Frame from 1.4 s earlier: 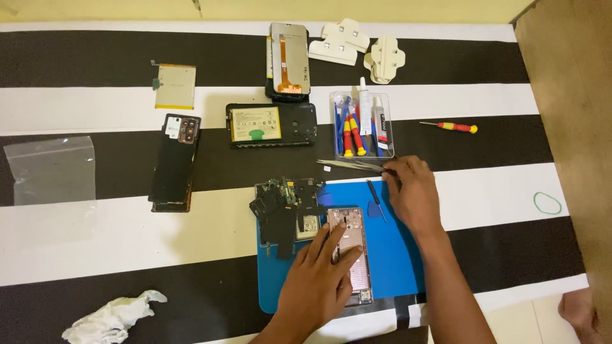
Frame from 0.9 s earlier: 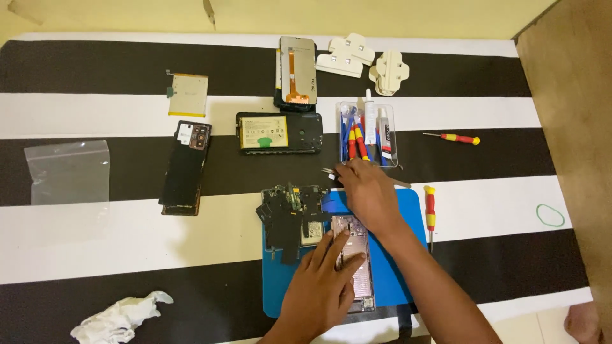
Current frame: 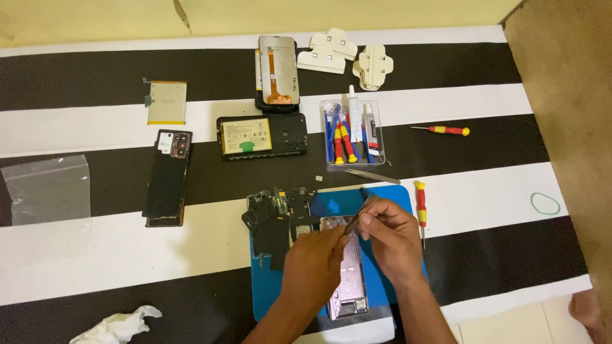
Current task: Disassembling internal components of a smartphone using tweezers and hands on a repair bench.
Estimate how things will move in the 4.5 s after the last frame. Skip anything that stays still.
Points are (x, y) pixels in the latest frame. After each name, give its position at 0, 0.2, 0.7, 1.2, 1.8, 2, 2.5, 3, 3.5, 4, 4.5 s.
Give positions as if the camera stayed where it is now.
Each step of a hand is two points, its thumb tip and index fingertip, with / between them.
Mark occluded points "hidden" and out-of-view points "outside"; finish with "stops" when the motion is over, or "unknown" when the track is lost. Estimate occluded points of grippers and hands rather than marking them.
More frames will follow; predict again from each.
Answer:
black tweezers: (353, 223) (345, 238) (346, 247) (341, 246) (355, 249) (354, 248) (355, 251) (354, 255) (356, 259) (391, 211) (387, 208)
left hand: (343, 239)/(344, 247) (331, 252)/(335, 261) (332, 257)/(341, 264) (333, 254)/(339, 261) (346, 259)/(352, 268) (344, 258)/(346, 273) (348, 263)/(352, 271) (335, 273)/(342, 274) (351, 277)/(355, 275) (351, 269)/(355, 243) (347, 268)/(354, 241)
right hand: (363, 217)/(364, 221) (375, 210)/(378, 212) (376, 223)/(369, 215) (399, 224)/(389, 234) (377, 230)/(368, 226) (373, 233)/(368, 236) (388, 227)/(383, 235) (373, 238)/(373, 240) (369, 260)/(366, 248) (374, 216)/(369, 216) (369, 214)/(365, 217)

